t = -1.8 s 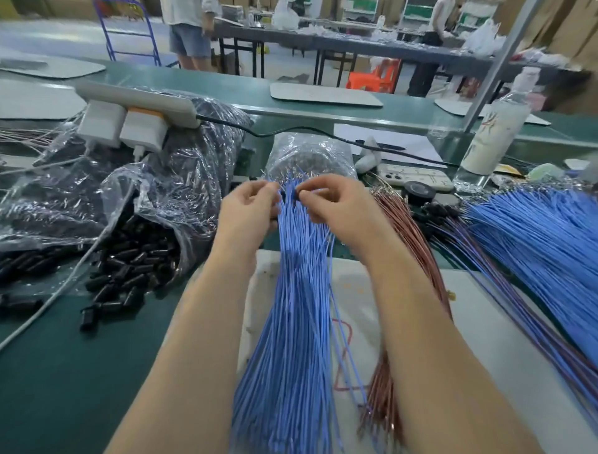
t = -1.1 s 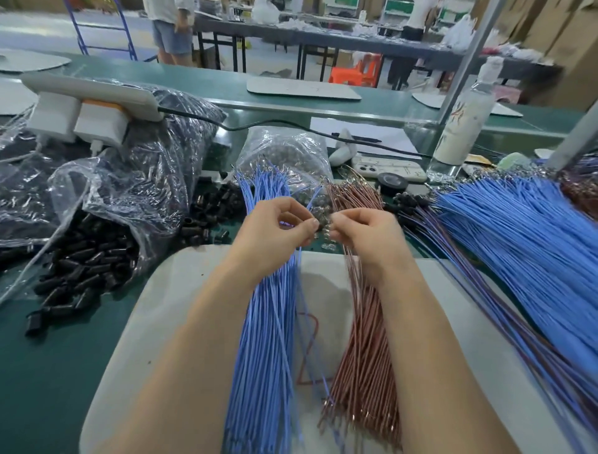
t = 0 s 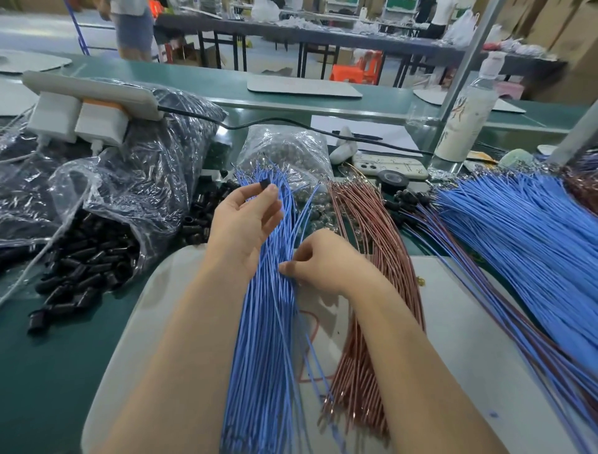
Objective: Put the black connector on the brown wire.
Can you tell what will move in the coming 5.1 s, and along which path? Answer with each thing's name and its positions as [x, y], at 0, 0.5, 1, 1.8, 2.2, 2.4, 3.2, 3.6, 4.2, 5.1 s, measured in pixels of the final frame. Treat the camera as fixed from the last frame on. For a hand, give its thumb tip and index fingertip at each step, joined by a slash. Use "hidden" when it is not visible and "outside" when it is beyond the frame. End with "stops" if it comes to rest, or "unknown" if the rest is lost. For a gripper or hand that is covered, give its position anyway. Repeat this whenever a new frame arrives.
black connector: [265, 184] [268, 186] [267, 187] [287, 197] [304, 202] [335, 221] [319, 216] [319, 212] [322, 220] [306, 208]
blue wire: hidden hidden [290, 272] [450, 226] [363, 194] [380, 200] [373, 190] [379, 191] [380, 186] [369, 174]
left hand: [274, 187]/[267, 187] [275, 190]/[275, 188] [274, 191]/[276, 190] [290, 202]/[293, 200] [302, 203]/[308, 204] [335, 231]/[339, 230] [320, 223]/[327, 221] [324, 217]/[322, 214] [326, 227]/[327, 219] [306, 210]/[316, 201]
right hand: [274, 263]/[295, 279] [301, 236]/[309, 248] [279, 252]/[292, 266] [403, 166]/[397, 161] [365, 184]/[368, 183] [401, 184]/[402, 181] [361, 191]/[358, 191] [372, 189]/[370, 193] [367, 187]/[366, 190] [355, 177]/[352, 181]

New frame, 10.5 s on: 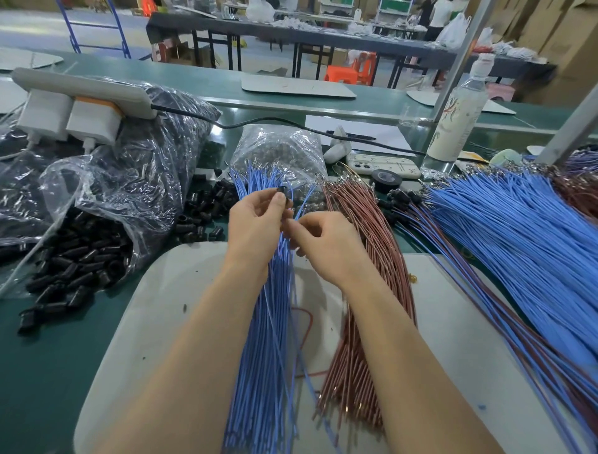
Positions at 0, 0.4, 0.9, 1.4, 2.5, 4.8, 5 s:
black connector: [283, 191] [268, 188] [303, 202] [338, 240] [327, 221] [273, 186] [284, 188]
blue wire: [288, 300] [279, 307] [298, 300] [307, 310] [299, 317] [279, 250] [289, 300]
brown wire: hidden [343, 288] [337, 281] [374, 199] [373, 177] [248, 291] [279, 300]
left hand: [280, 193]/[285, 193] [263, 190]/[273, 178] [302, 201]/[304, 199] [339, 242]/[343, 241] [332, 229]/[334, 221] [276, 187]/[285, 196] [291, 194]/[293, 194]
right hand: [284, 218]/[287, 237] [338, 240]/[340, 230] [357, 188]/[351, 193] [391, 182]/[382, 187] [356, 188]/[357, 188] unknown

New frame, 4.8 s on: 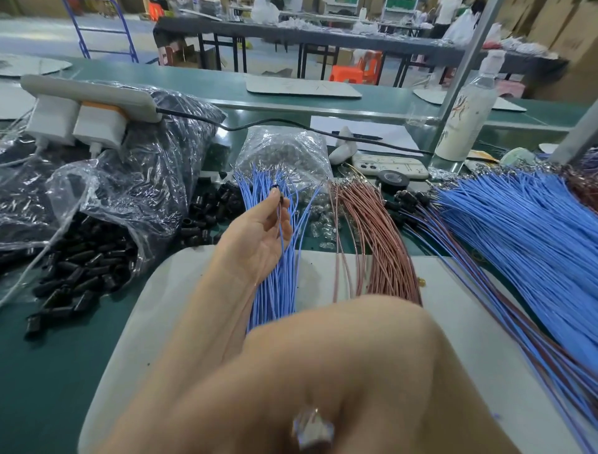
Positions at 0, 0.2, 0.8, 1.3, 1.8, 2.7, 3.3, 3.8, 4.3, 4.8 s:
black connector: [276, 188] [287, 190] [309, 194] [308, 193] [292, 179] [305, 206] [310, 202] [328, 198] [323, 204] [323, 202]
blue wire: [282, 253] [292, 304] [291, 310] [291, 311] [290, 300] [298, 307] [297, 307] [296, 313] stops
brown wire: [250, 295] [281, 304] [287, 300] [287, 301] [297, 300] [289, 321] stops
left hand: [279, 190]/[288, 198] [294, 196]/[296, 196] [310, 196]/[309, 195] [311, 193]/[309, 191] [298, 186]/[295, 181] [308, 216]/[313, 202] [313, 212]/[320, 198] [311, 216]/[314, 215] [309, 216]/[313, 219] [307, 216]/[311, 220]

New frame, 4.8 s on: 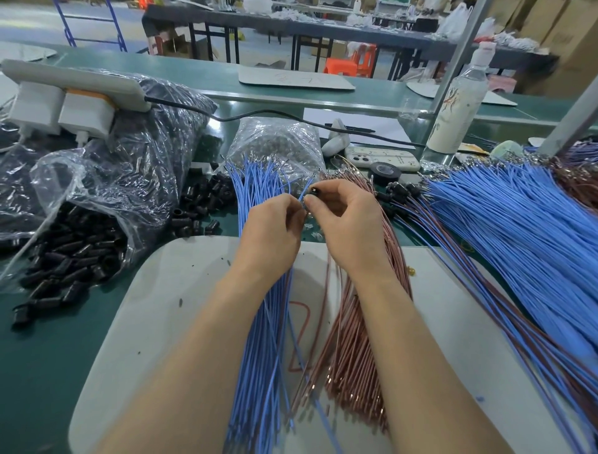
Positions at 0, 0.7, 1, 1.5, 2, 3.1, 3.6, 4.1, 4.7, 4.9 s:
black connector: [314, 192] [316, 193] [316, 196] [314, 196] [309, 203] [302, 204] [298, 198] [302, 202] [305, 203] [307, 203]
blue wire: [286, 304] [289, 302] [289, 301] [291, 303] [303, 299] [302, 297] [300, 293] [301, 297] stops
brown wire: [279, 314] [282, 316] [283, 315] [285, 312] [294, 299] [289, 306] [287, 303] [291, 306] stops
left hand: [299, 207]/[302, 211] [305, 206]/[305, 211] [304, 208]/[307, 213] [298, 211]/[302, 216] [309, 209]/[310, 202] [305, 209]/[303, 199] [301, 204]/[300, 194] [302, 209]/[304, 198] [302, 210]/[311, 199] [305, 208]/[316, 195]
right hand: [307, 197]/[309, 187] [309, 199]/[311, 188] [308, 199]/[311, 193] [308, 201]/[309, 192] [318, 195]/[303, 198] [323, 195]/[321, 186] [321, 218]/[311, 217] [326, 199]/[322, 196] [322, 197]/[310, 188] [323, 195]/[311, 190]

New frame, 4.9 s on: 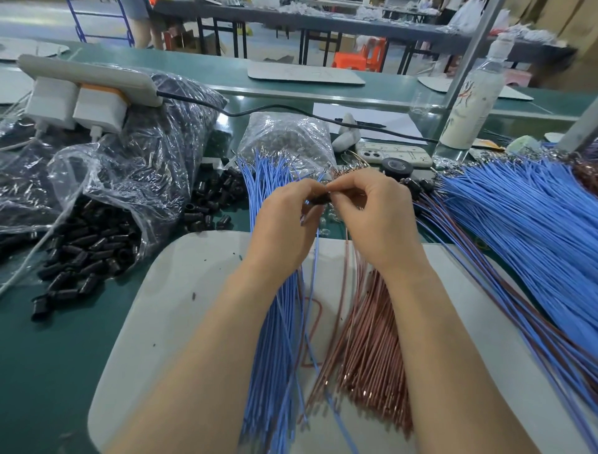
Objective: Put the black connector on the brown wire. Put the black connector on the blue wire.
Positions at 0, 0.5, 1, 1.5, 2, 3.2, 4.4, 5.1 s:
black connector: [320, 198] [326, 199] [323, 198] outside hidden hidden hidden hidden
blue wire: [311, 295] [311, 296] [311, 296] [348, 156] hidden hidden hidden hidden
brown wire: [302, 304] [281, 314] [281, 310] [344, 154] hidden hidden hidden hidden
black connector: hidden hidden hidden hidden hidden hidden [284, 171] [324, 185]
blue wire: hidden hidden hidden hidden hidden [320, 246] [310, 266] [322, 272]
left hand: [317, 203]/[328, 191] [323, 204]/[330, 202] [320, 203]/[324, 203] outside [466, 230]/[463, 236] [163, 148]/[166, 136] [288, 176]/[291, 176] [326, 195]/[330, 191]
right hand: [335, 191]/[324, 185] [335, 190]/[334, 188] [332, 190]/[325, 189] [348, 178]/[309, 196] [509, 269]/[506, 272] [234, 200]/[227, 188] [312, 235]/[320, 232] [354, 186]/[349, 184]

